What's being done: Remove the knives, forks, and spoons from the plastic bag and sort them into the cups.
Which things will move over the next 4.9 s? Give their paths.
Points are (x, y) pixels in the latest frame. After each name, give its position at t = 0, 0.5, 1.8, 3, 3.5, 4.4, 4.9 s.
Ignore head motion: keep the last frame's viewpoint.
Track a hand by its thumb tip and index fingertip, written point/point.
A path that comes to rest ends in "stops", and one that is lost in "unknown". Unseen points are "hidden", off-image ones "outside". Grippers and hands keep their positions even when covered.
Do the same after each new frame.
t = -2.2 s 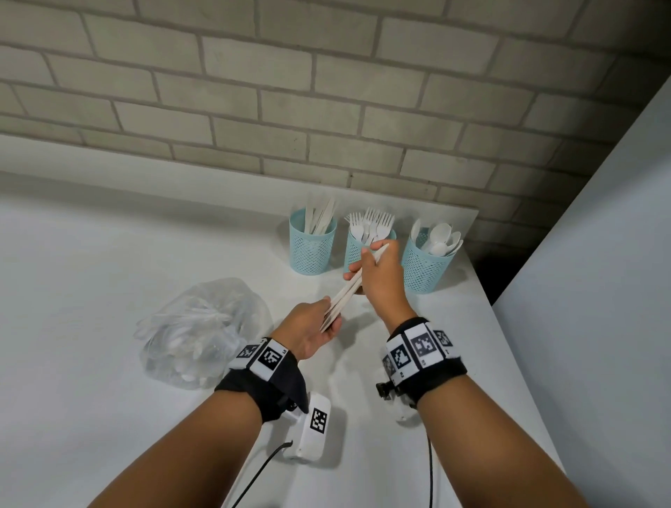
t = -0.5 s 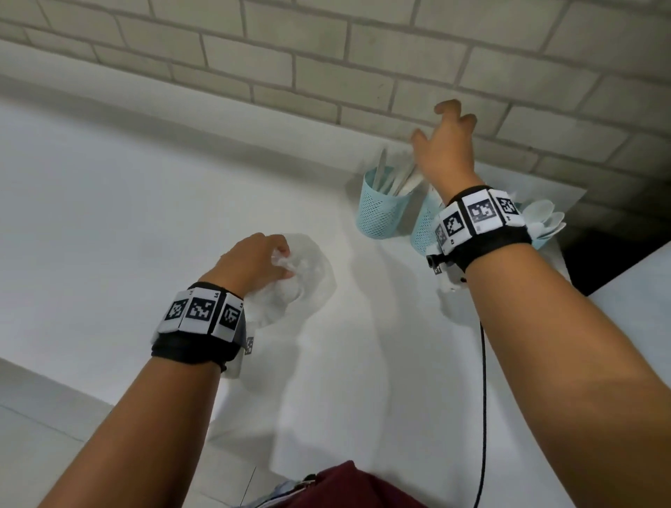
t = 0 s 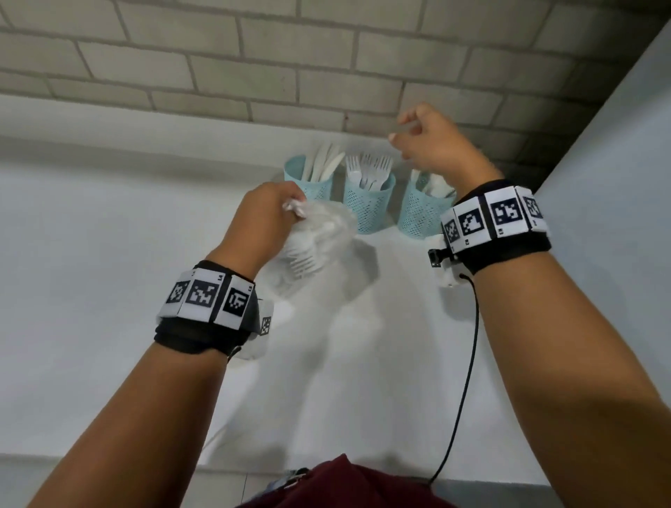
clear plastic bag of cutlery: (312, 243) (402, 297) (393, 309) (386, 283) (387, 282) (385, 275) (387, 282)
left hand: (291, 204)/(302, 201) (378, 265)/(390, 258) (385, 282)/(371, 277) (345, 248)/(340, 250) (371, 232)/(365, 230) (328, 216)/(323, 196) (338, 182)/(352, 237)
right hand: (391, 131)/(395, 121) (423, 211)/(425, 203) (372, 240)/(380, 256) (414, 244)/(409, 242) (396, 230)/(395, 230) (438, 205)/(427, 204) (417, 198)/(420, 198)

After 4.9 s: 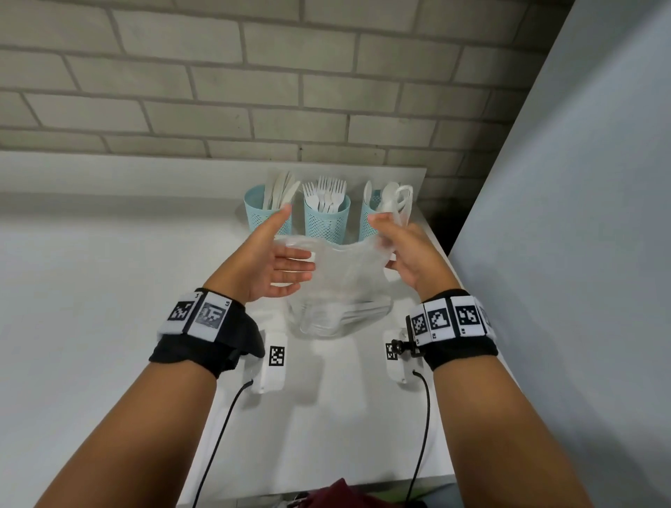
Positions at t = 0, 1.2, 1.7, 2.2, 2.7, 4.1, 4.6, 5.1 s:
clear plastic bag of cutlery: (338, 291) (332, 301) (335, 303) (334, 306) (331, 294) (326, 297) (331, 297) (328, 288)
left hand: (292, 208)/(312, 257) (282, 248)/(287, 254) (287, 267)/(294, 265) (331, 283)/(298, 278) (286, 273)/(290, 269) (280, 271)/(282, 263) (311, 288)/(275, 277) (276, 299)/(286, 291)
right hand: (366, 216)/(369, 216) (350, 273)/(362, 265) (384, 266)/(383, 270) (349, 292)/(367, 288) (371, 268)/(368, 261) (365, 275)/(369, 275) (353, 276)/(373, 277) (379, 297)/(371, 288)

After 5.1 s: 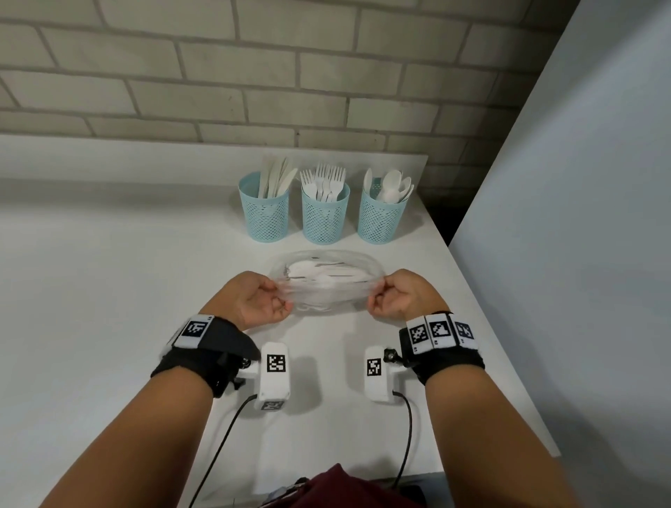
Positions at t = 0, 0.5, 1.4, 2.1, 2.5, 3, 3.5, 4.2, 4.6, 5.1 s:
clear plastic bag of cutlery: (327, 281) (329, 284) (329, 290) (320, 293) (320, 293) (322, 303) (330, 307) (328, 305) (322, 306) (322, 306)
pair of white plastic spoons: hidden hidden hidden hidden hidden (312, 278) (320, 270) (334, 231) (342, 213) (321, 219)
few white plastic knives: hidden hidden hidden hidden hidden (315, 287) (317, 280) (346, 236) (353, 224) (339, 224)
left hand: (273, 292)/(284, 284) (290, 267)/(295, 261) (291, 273)/(295, 263) (282, 278)/(292, 257) (283, 280)/(295, 258) (279, 281)/(292, 260) (277, 279)/(289, 260) (296, 277)/(295, 264) (344, 245)/(337, 226) (331, 225)/(340, 235)
right hand: (379, 290)/(371, 280) (359, 263)/(354, 255) (358, 245)/(345, 243) (333, 288)/(328, 268) (328, 294)/(327, 273) (328, 303)/(328, 287) (325, 298)/(330, 288) (319, 241)/(320, 243) (332, 187)/(320, 201) (328, 188)/(302, 205)

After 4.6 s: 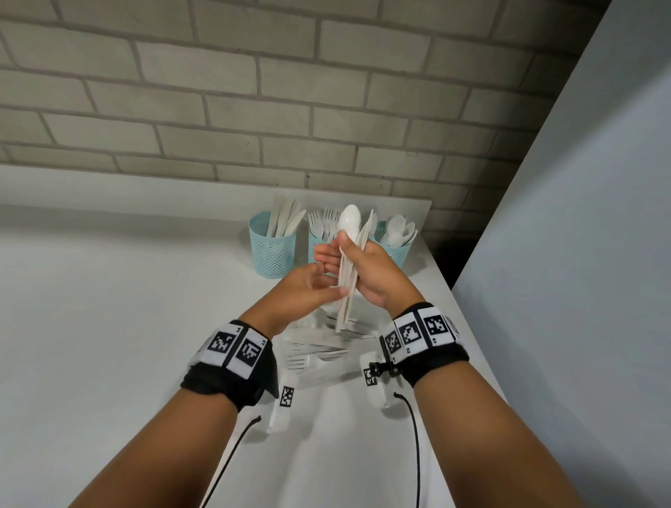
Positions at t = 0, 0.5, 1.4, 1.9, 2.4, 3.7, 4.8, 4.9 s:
pair of white plastic spoons: (346, 258) (325, 261) (276, 259) (250, 262) (272, 250) (343, 268) hidden hidden
few white plastic knives: (356, 268) (343, 267) (330, 243) (288, 212) hidden hidden hidden hidden
left hand: (347, 289)/(341, 269) (335, 268)/(344, 278) (288, 260)/(302, 268) (252, 245)/(265, 241) (274, 251)/(279, 246) (340, 281)/(343, 290) (291, 307)/(303, 297) (291, 309)/(304, 294)
right hand: (338, 232)/(326, 245) (334, 232)/(308, 247) (340, 214)/(336, 214) (284, 199)/(281, 198) (255, 212)/(274, 206) (348, 245)/(344, 237) (332, 298)/(323, 303) (332, 326)/(326, 323)

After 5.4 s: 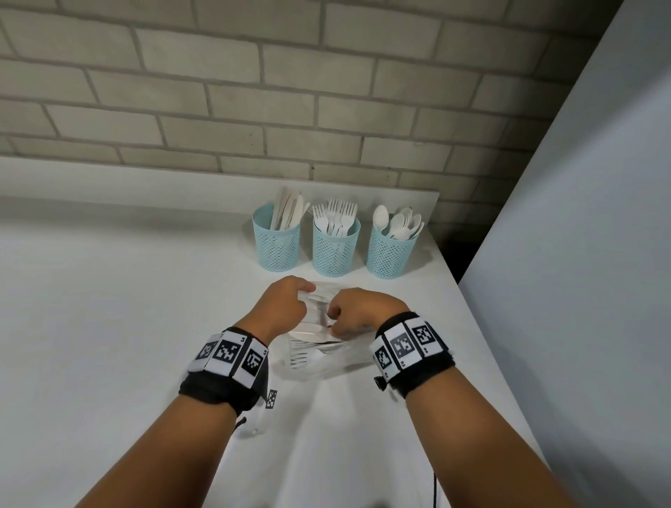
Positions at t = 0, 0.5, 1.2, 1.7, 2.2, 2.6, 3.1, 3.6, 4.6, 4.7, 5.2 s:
bunch of white plastic spoons: hidden hidden hidden (330, 308) (354, 262) (365, 257) (326, 283) (310, 273) (263, 271) (263, 266) (288, 252)
single white plastic knife: hidden hidden hidden hidden (348, 278) (353, 261) (322, 294) (307, 294) (301, 202) (292, 212) hidden
left hand: (295, 303)/(312, 285) (297, 302)/(315, 287) (293, 302)/(312, 289) (284, 297)/(306, 288) (296, 269)/(311, 259) (312, 246)/(322, 243) (344, 263)/(351, 267) (320, 254)/(329, 256) (269, 249)/(279, 250) (270, 244)/(280, 247) (291, 252)/(300, 263)
right hand: (333, 330)/(338, 328) (329, 337)/(335, 330) (334, 346)/(322, 334) (336, 332)/(340, 324) (344, 280)/(341, 273) (350, 257)/(345, 254) (318, 287)/(309, 292) (319, 240)/(331, 237) (317, 183)/(318, 182) (302, 200)/(302, 200) (283, 228)/(297, 219)

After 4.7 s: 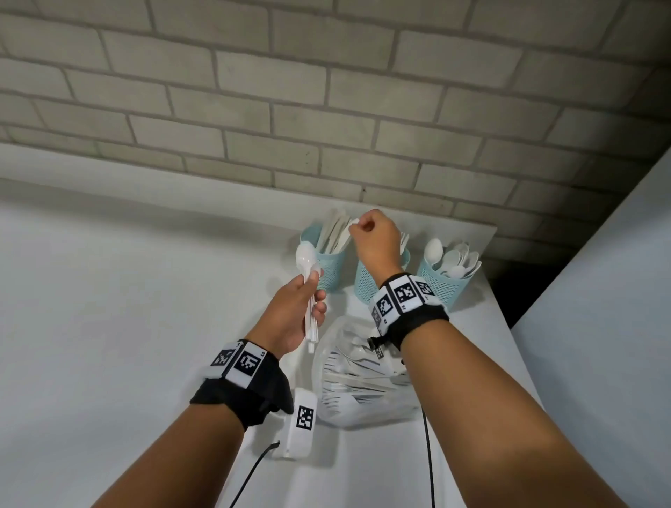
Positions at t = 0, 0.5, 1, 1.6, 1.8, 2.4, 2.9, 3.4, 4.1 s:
bunch of white plastic spoons: (309, 294) (336, 283) (367, 299) (379, 298) (386, 306) (488, 232) (451, 257) (469, 268) (469, 268)
left hand: (317, 270)/(327, 274) (338, 281)/(346, 294) (360, 288)/(374, 296) (372, 298)/(378, 305) (383, 297)/(390, 302) (380, 317)/(363, 309) (335, 341)/(342, 338) (331, 340)/(345, 319) (329, 340)/(350, 323)
right hand: (353, 227)/(354, 226) (332, 256)/(346, 245) (368, 281)/(374, 261) (361, 273)/(377, 265) (381, 280)/(390, 273) (517, 210)/(530, 203) (439, 252)/(443, 252) (365, 383)/(363, 376) (358, 391)/(367, 380)

